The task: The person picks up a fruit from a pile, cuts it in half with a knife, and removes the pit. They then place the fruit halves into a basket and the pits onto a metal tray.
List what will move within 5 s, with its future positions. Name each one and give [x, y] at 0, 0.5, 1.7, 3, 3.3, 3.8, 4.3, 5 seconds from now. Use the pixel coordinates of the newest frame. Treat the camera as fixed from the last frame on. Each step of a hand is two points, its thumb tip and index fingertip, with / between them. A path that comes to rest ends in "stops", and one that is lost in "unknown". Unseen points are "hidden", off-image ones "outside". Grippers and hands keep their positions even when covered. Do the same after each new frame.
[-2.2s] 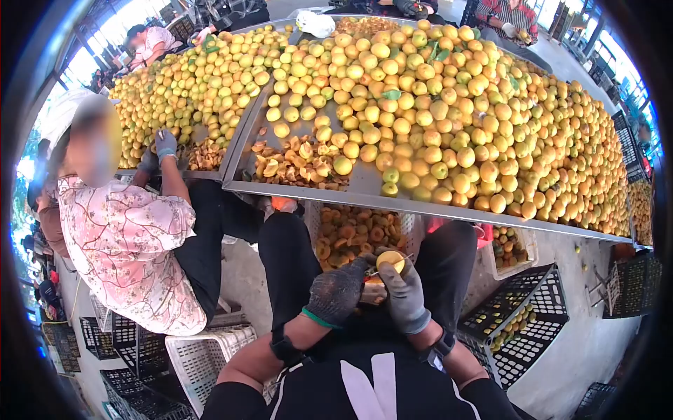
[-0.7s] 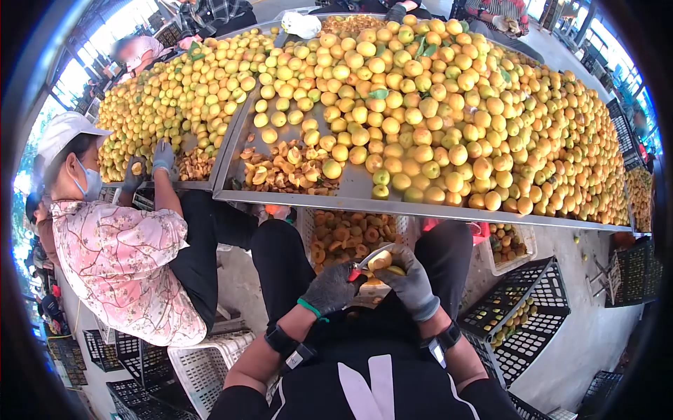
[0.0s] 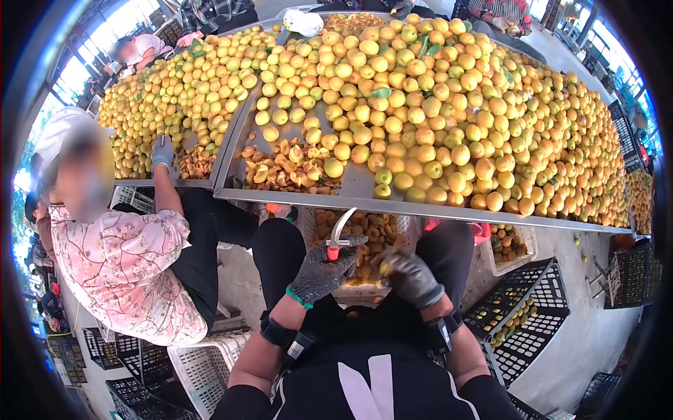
curved knife with red handle: [333, 243] [318, 242] [300, 248] [297, 251] [313, 246] [308, 235] [303, 224] [230, 228]
yellow apricot: [387, 269] [357, 298] [369, 292] [358, 294] [355, 294] [356, 291] [350, 289] [343, 204]
left hand: [357, 260]/[360, 249] [347, 244]/[349, 226] [332, 252]/[342, 239] [320, 247]/[330, 246] [344, 250]/[349, 251] [333, 232]/[340, 239] [329, 211]/[334, 217] [245, 214]/[255, 218]
right hand: [386, 267]/[384, 256] [353, 286]/[342, 283] [356, 297]/[352, 286] [349, 301]/[351, 285] [346, 306]/[346, 289] [346, 302]/[347, 281] [351, 271]/[338, 264] [347, 200]/[344, 190]

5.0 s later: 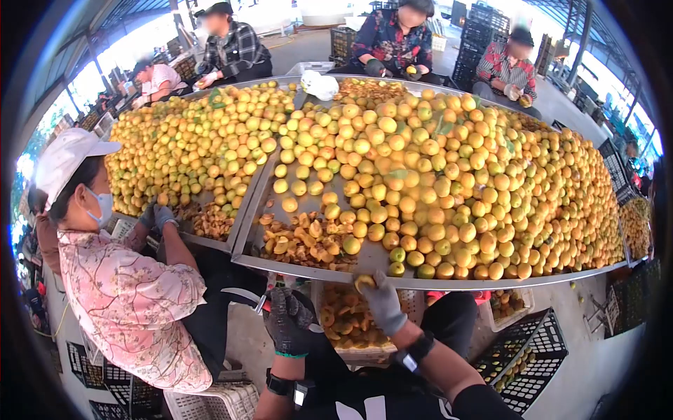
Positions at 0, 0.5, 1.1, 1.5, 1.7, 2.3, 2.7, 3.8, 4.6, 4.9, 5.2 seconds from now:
curved knife with red handle: [262, 302] [311, 302] [344, 309] [367, 322] [371, 330] [385, 338] [384, 337] [378, 336] [375, 355] stops
yellow apricot with orange blush: hidden [446, 246] [425, 259] [393, 341] [397, 340] [400, 344] [400, 342] [395, 343] [412, 345] [408, 350] [404, 354]
left hand: [278, 291]/[287, 295] [328, 298]/[327, 304] [356, 312]/[352, 309] [366, 331]/[361, 321] [365, 341]/[364, 328] [386, 353]/[381, 341] [386, 351]/[377, 338] [373, 355]/[374, 332] [379, 365]/[371, 345] [372, 366]/[369, 346] [373, 366]/[371, 349]
right hand: [369, 279]/[366, 270] [441, 243]/[447, 233] [438, 269]/[427, 242] [388, 344]/[386, 319] [401, 325]/[394, 320] [414, 331]/[399, 328] [407, 340]/[397, 331] [386, 350]/[394, 329] [405, 358]/[407, 330] [399, 369]/[406, 338] [391, 373]/[402, 342]

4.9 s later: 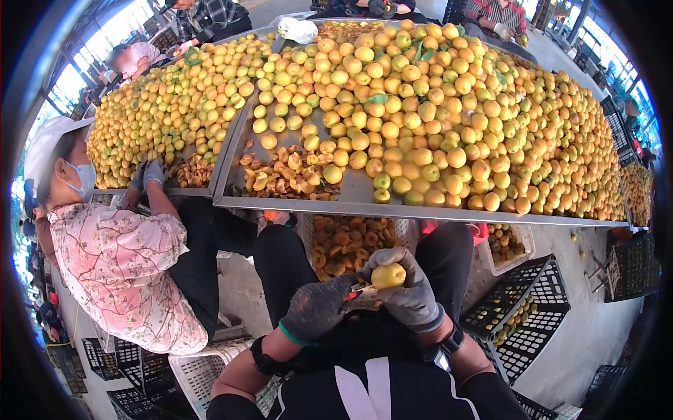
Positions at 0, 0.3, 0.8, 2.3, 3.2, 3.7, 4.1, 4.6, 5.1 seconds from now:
curved knife with red handle: [355, 291] [357, 294] [354, 279] [356, 271] [362, 281] [363, 278] [362, 277] [359, 281] [356, 285]
yellow apricot with orange blush: [388, 276] [384, 282] [374, 267] [375, 262] [383, 269] [382, 268] [379, 268] [376, 279] [373, 288]
left hand: [354, 301]/[349, 278] [355, 301]/[352, 281] [347, 289]/[347, 268] [348, 280]/[354, 259] [347, 285]/[358, 252] [355, 286]/[364, 254] [355, 289]/[361, 253] [366, 302]/[371, 256] [372, 304]/[373, 267]
right hand: [379, 301]/[385, 261] [370, 306]/[380, 267] [376, 274]/[368, 251] [382, 272]/[370, 252] [385, 270]/[367, 257] [378, 273]/[377, 249] [373, 273]/[375, 247] [361, 289]/[364, 266] [372, 306]/[369, 285]

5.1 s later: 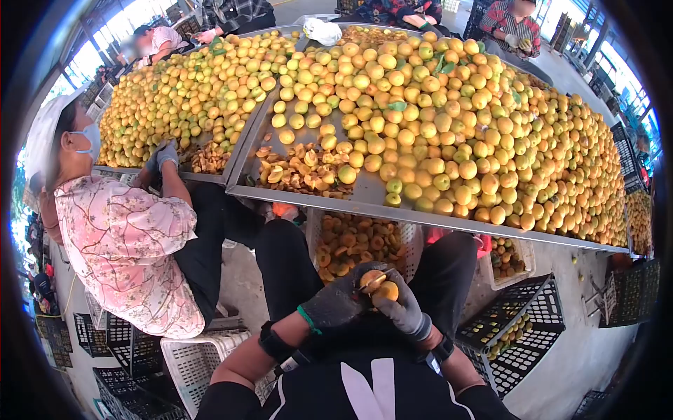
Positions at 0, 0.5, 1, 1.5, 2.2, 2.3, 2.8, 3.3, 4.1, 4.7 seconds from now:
curved knife with red handle: [363, 282] [359, 286] [360, 260] [352, 244] [341, 239] [337, 234] [319, 241] [340, 234] [327, 236] [330, 238]
yellow apricot with orange blush: [380, 286] [375, 277] [360, 324] [361, 303] [360, 310] [362, 300] [365, 300] [368, 298] [375, 298] [372, 304]
left hand: [377, 302]/[381, 265] [383, 302]/[383, 262] [379, 275]/[385, 247] [375, 250]/[371, 233] [358, 234]/[371, 232] [351, 224]/[358, 222] [331, 237]/[350, 239] [343, 227]/[359, 226] [329, 230]/[347, 230] [329, 229]/[347, 238]
right hand: [377, 303]/[375, 283] [385, 287]/[379, 251] [357, 311]/[341, 310] [361, 286]/[354, 281] [358, 295]/[343, 289] [361, 286]/[349, 281] [368, 289]/[354, 278] [370, 284]/[360, 281] [383, 294]/[371, 281] [375, 292]/[364, 287]

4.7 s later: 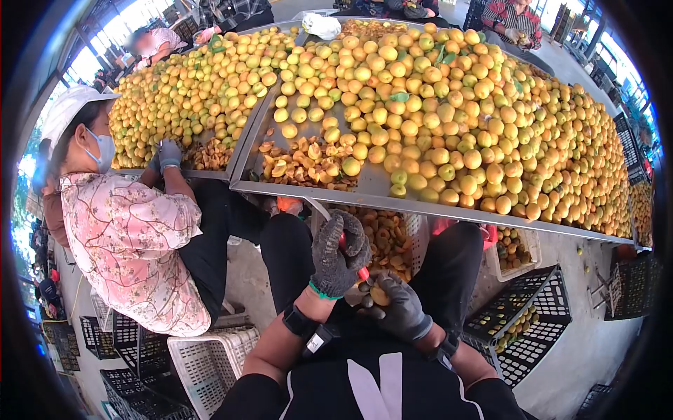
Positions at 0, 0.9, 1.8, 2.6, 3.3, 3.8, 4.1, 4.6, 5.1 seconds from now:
curved knife with red handle: [335, 228] [331, 236] [336, 235] [286, 217] [297, 232] [308, 234] [304, 237] [305, 227] [267, 170]
yellow apricot with orange blush: [380, 295] [374, 306] [374, 306] [378, 272] [365, 272] [356, 287] [357, 290] [354, 268] [332, 176]
left hand: [334, 219]/[352, 228] [327, 223]/[345, 243] [331, 226]/[351, 243] [272, 203]/[293, 213] [314, 238]/[316, 226] [317, 246]/[327, 229] [304, 236]/[320, 237] [286, 204]/[303, 210] [249, 159]/[260, 156]
right hand: [382, 283]/[371, 278] [387, 282]/[369, 289] [380, 280]/[361, 293] [382, 277]/[373, 255] [358, 281]/[355, 260] [363, 281]/[347, 271] [361, 288]/[348, 277] [361, 266]/[347, 259] [331, 162]/[325, 159]

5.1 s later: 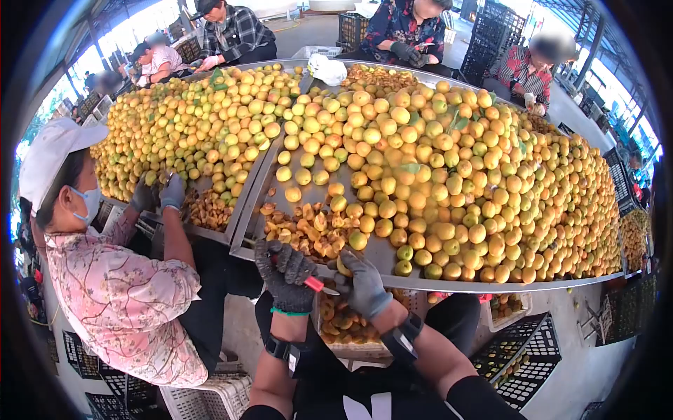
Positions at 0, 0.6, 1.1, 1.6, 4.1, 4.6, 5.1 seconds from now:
curved knife with red handle: [280, 262] [314, 294] [373, 315] [364, 308] [338, 376] [372, 361] hidden
yellow apricot: hidden hidden hidden [461, 230] [376, 369] [400, 375] hidden
left hand: [258, 246]/[273, 250] [318, 290]/[327, 297] [375, 322]/[377, 323] [372, 306]/[372, 306] [351, 388]/[345, 378] [378, 375]/[374, 359] [386, 387]/[386, 366]
right hand: [345, 251]/[338, 245] [381, 328]/[378, 316] [380, 306]/[378, 302] [441, 237]/[449, 220] [364, 377]/[366, 358] [410, 374]/[388, 362] [397, 362]/[386, 354]

